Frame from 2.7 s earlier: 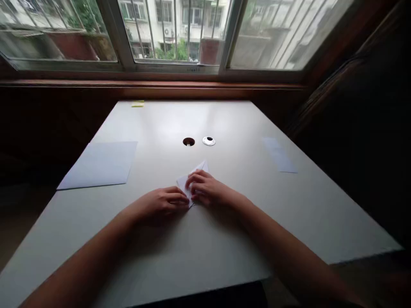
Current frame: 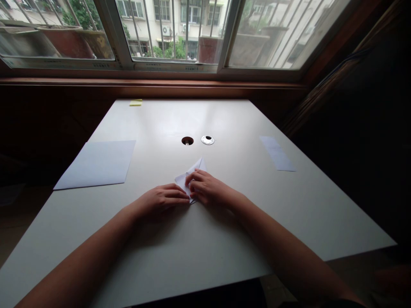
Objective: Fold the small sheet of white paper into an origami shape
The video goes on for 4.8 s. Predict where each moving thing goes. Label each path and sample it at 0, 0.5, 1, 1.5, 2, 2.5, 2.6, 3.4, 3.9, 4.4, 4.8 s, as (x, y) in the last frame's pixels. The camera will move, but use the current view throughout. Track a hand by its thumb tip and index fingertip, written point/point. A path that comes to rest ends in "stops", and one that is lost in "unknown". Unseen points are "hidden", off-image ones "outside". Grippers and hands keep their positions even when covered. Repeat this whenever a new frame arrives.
left hand: (178, 206)/(192, 202) (180, 207)/(195, 204) (183, 209)/(196, 206) (179, 209)/(192, 208) (180, 205)/(196, 204) (182, 207)/(195, 207) (182, 207)/(194, 207) (182, 208)/(193, 208) (181, 206)/(194, 204) (181, 201)/(196, 195) (182, 203)/(197, 200)
right hand: (192, 194)/(192, 194) (192, 194)/(191, 194) (193, 193)/(191, 194) (192, 195)/(192, 194) (193, 194)/(191, 193) (193, 192)/(192, 192) (193, 193)/(191, 190) (200, 189)/(196, 177) (204, 177)/(201, 169) (196, 185)/(194, 176) (196, 179)/(192, 169)

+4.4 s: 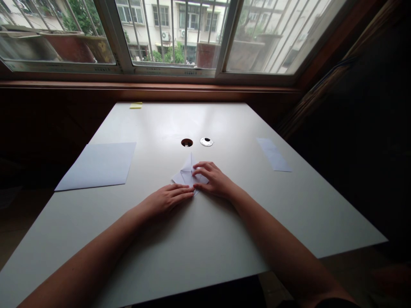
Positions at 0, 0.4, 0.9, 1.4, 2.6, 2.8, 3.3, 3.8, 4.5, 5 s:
small folded white origami paper: (187, 175) (188, 176) (192, 177) (189, 178) (185, 183) (184, 184) (184, 185) (182, 190) (186, 190) (185, 190)
left hand: (181, 202)/(195, 195) (182, 203)/(197, 200) (183, 207)/(199, 204) (183, 206)/(197, 203) (176, 180)/(174, 181) (176, 180)/(171, 179) (177, 182)/(174, 166) (176, 178)/(176, 176) (179, 184)/(177, 166) (179, 188)/(186, 183)
right hand: (196, 186)/(194, 177) (196, 180)/(192, 170) (199, 171)/(198, 160) (197, 176)/(198, 168) (195, 176)/(197, 174) (195, 177)/(196, 172) (193, 176)/(192, 173) (191, 182)/(191, 178) (192, 177)/(191, 169) (192, 178)/(191, 171)

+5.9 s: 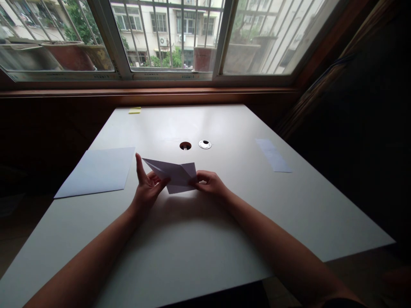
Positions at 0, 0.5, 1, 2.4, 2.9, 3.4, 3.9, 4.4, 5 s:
small folded white origami paper: (176, 175) (186, 171) (181, 181) (186, 179) stops
left hand: (169, 180)/(136, 157) (161, 177)/(145, 158) (175, 193)/(182, 183) (175, 197)/(179, 197) (179, 208)/(191, 203) (181, 214)/(190, 209) (183, 207)/(184, 205) (184, 212)/(189, 207) (182, 204)/(178, 201)
right hand: (191, 184)/(192, 184) (200, 179)/(193, 176) (195, 184)/(187, 180) (193, 189)/(188, 190) (194, 186)/(195, 188) (194, 187)/(199, 186) (192, 183)/(196, 184) (192, 182)/(196, 183) (194, 195)/(194, 191)

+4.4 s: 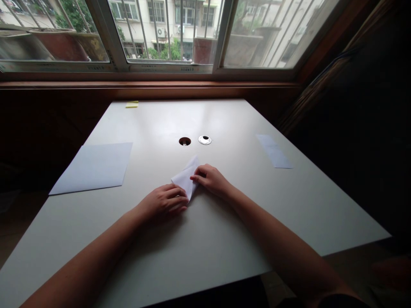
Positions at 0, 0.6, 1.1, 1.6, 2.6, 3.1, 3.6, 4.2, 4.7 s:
left hand: (184, 208)/(189, 203) (182, 201)/(178, 197) (181, 199)/(180, 197) (179, 193)/(180, 195) (178, 197)/(191, 188) (183, 208)/(198, 203) (179, 209)/(194, 205) (178, 213)/(193, 211) (178, 215)/(192, 214)
right hand: (192, 178)/(196, 179) (194, 191)/(194, 187) (193, 186)/(191, 187) (191, 179)/(194, 182) stops

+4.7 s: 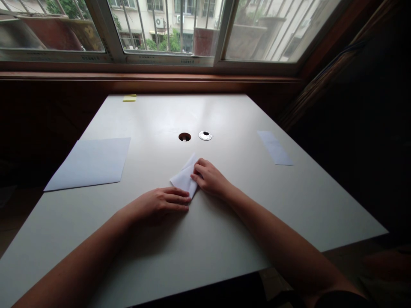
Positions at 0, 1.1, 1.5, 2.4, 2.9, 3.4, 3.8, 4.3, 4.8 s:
small folded white origami paper: (186, 178) (186, 177) (185, 176) (185, 175) (181, 170) stops
left hand: (178, 211)/(192, 211) (179, 205)/(193, 204) (179, 206)/(193, 203) (180, 201)/(194, 196) (178, 197)/(191, 190) (179, 201)/(191, 196) (175, 204)/(183, 204) (175, 198)/(187, 195) (175, 200)/(191, 196)
right hand: (193, 175)/(196, 178) (193, 175)/(195, 178) (191, 175)/(195, 178) (194, 170)/(194, 169) (189, 179)/(186, 176) (189, 177)/(185, 172) (188, 177)/(185, 173) (189, 177)/(185, 173) (189, 177)/(186, 165)

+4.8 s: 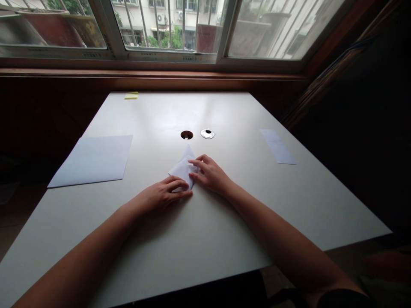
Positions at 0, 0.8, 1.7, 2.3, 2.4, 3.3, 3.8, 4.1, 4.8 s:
left hand: (178, 197)/(193, 194) (180, 204)/(195, 204) (181, 205)/(197, 202) (183, 206)/(197, 204) (183, 205)/(197, 203) (183, 203)/(199, 201) (185, 205)/(201, 201) stops
right hand: (192, 174)/(188, 162) (198, 177)/(199, 175) (195, 174)/(197, 174) (194, 172)/(198, 174) (194, 172)/(197, 173) (193, 171)/(198, 173) (194, 169)/(197, 171) (194, 168)/(196, 170) (193, 168)/(196, 168)

